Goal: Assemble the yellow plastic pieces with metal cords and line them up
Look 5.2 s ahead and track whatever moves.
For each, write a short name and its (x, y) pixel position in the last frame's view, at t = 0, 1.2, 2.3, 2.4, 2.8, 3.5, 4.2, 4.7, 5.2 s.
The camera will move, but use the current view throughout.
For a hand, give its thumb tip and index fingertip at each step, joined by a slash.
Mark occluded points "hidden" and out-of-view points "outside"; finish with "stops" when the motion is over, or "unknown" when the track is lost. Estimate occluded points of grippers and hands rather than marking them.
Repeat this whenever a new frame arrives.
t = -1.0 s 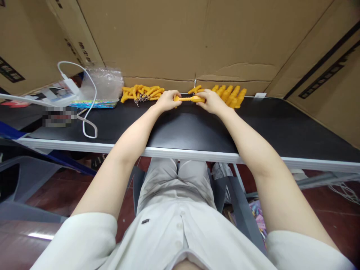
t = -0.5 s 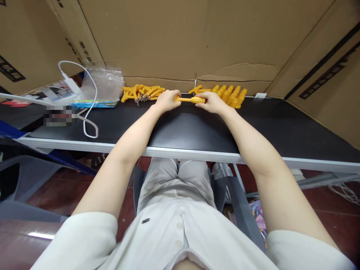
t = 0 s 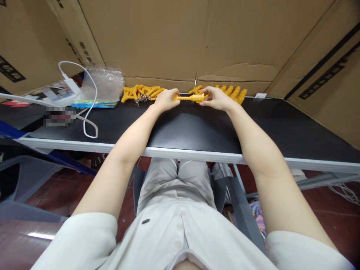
right hand: (197, 107)/(198, 96) (196, 86)/(197, 101) (199, 80)/(197, 102) (198, 83)/(197, 100) (196, 99)/(198, 96) (197, 87)/(200, 99) (194, 99)/(197, 96) (193, 91)/(198, 100) (195, 89)/(199, 100)

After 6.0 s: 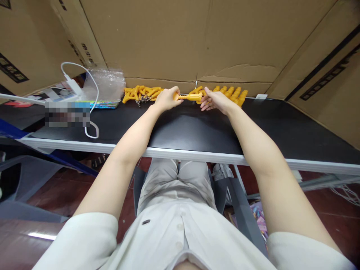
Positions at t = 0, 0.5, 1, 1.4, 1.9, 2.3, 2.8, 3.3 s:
yellow T-handle with metal corkscrew spiral: (181, 97) (181, 97) (181, 96) (193, 83) (193, 88) (190, 91) stops
yellow plastic corkscrew sleeve: (195, 97) (195, 97) (195, 95) (205, 84) (194, 96) stops
left hand: (180, 102)/(179, 96) (180, 102)/(179, 96) (180, 102)/(180, 94) (174, 100)/(176, 85) (176, 101)/(178, 91) (177, 102)/(179, 94) (177, 103)/(179, 103) (177, 102)/(179, 103)
right hand: (199, 82)/(200, 100) (195, 98)/(199, 97) (196, 96)/(201, 94) (195, 88)/(201, 79) (195, 98)/(188, 94) (193, 103)/(191, 91) (208, 98)/(210, 89) (229, 99)/(237, 109)

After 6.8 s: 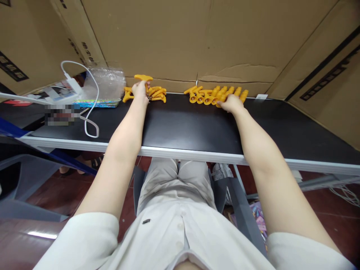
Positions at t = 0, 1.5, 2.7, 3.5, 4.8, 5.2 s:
yellow T-handle with metal corkscrew spiral: (143, 79) (175, 91) (181, 96) stops
yellow plastic corkscrew sleeve: (220, 103) (201, 102) (198, 95) (197, 96) (201, 97) (197, 96)
left hand: (146, 82)/(145, 81) (175, 87)/(168, 84) (176, 105)/(179, 97) (175, 104)/(179, 97) (178, 104)/(184, 96) (177, 103)/(181, 96)
right hand: (214, 102)/(221, 99) (200, 109)/(199, 103) (195, 99)/(199, 94) (197, 97)/(197, 99) (203, 81)/(199, 101) (198, 96)/(202, 96)

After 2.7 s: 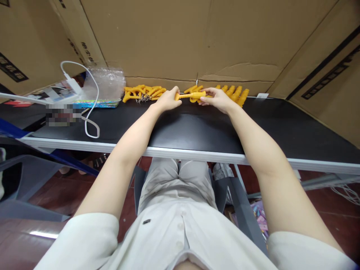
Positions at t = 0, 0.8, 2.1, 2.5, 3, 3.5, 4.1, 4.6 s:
right hand: (195, 98)/(199, 93) (198, 96)/(198, 98) (203, 80)/(199, 100) (198, 95)/(202, 96) (200, 84)/(200, 99) (197, 92)/(203, 97) (196, 89)/(202, 95) (192, 98)/(200, 98)

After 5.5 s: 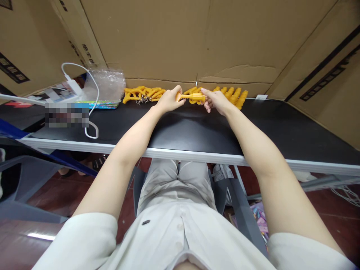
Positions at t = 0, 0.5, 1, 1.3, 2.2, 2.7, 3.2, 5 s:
yellow plastic corkscrew sleeve: (197, 97) (197, 99) (198, 96) (197, 91) (187, 98) stops
left hand: (181, 102)/(182, 96) (181, 103)/(182, 97) (182, 103)/(184, 91) (174, 98)/(179, 84) (176, 100)/(180, 96) (176, 101)/(180, 97) (175, 101)/(178, 99) (173, 102)/(176, 105)
right hand: (196, 84)/(198, 98) (197, 84)/(197, 101) (198, 84)/(198, 98) (195, 84)/(198, 89) (185, 102)/(185, 94) (183, 103)/(181, 104) (183, 103)/(179, 104) (234, 102)/(235, 97)

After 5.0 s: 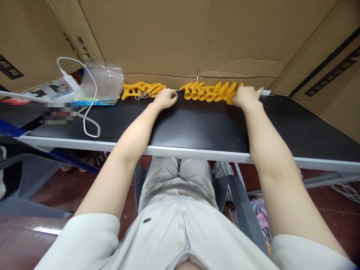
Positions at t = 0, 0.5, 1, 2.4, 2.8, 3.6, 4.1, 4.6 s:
yellow T-handle with metal corkscrew spiral: hidden hidden (161, 95) (164, 100) (163, 104) (165, 99) (166, 101) (177, 102)
yellow plastic corkscrew sleeve: (231, 98) (220, 102) (209, 103) (208, 104) (208, 104) (207, 104) stops
left hand: (174, 99)/(177, 101) (173, 98)/(176, 98) (160, 95)/(152, 91) (165, 72)/(162, 81) (174, 97)/(171, 97) (161, 104)/(159, 95) (161, 106)/(162, 101) (175, 104)/(176, 102)
right hand: (237, 98)/(238, 92) (220, 97)/(223, 95) (209, 100)/(208, 97) (207, 101)/(207, 97) (206, 101)/(206, 97) (205, 104)/(205, 97) (204, 108)/(204, 99) (205, 107)/(202, 100)

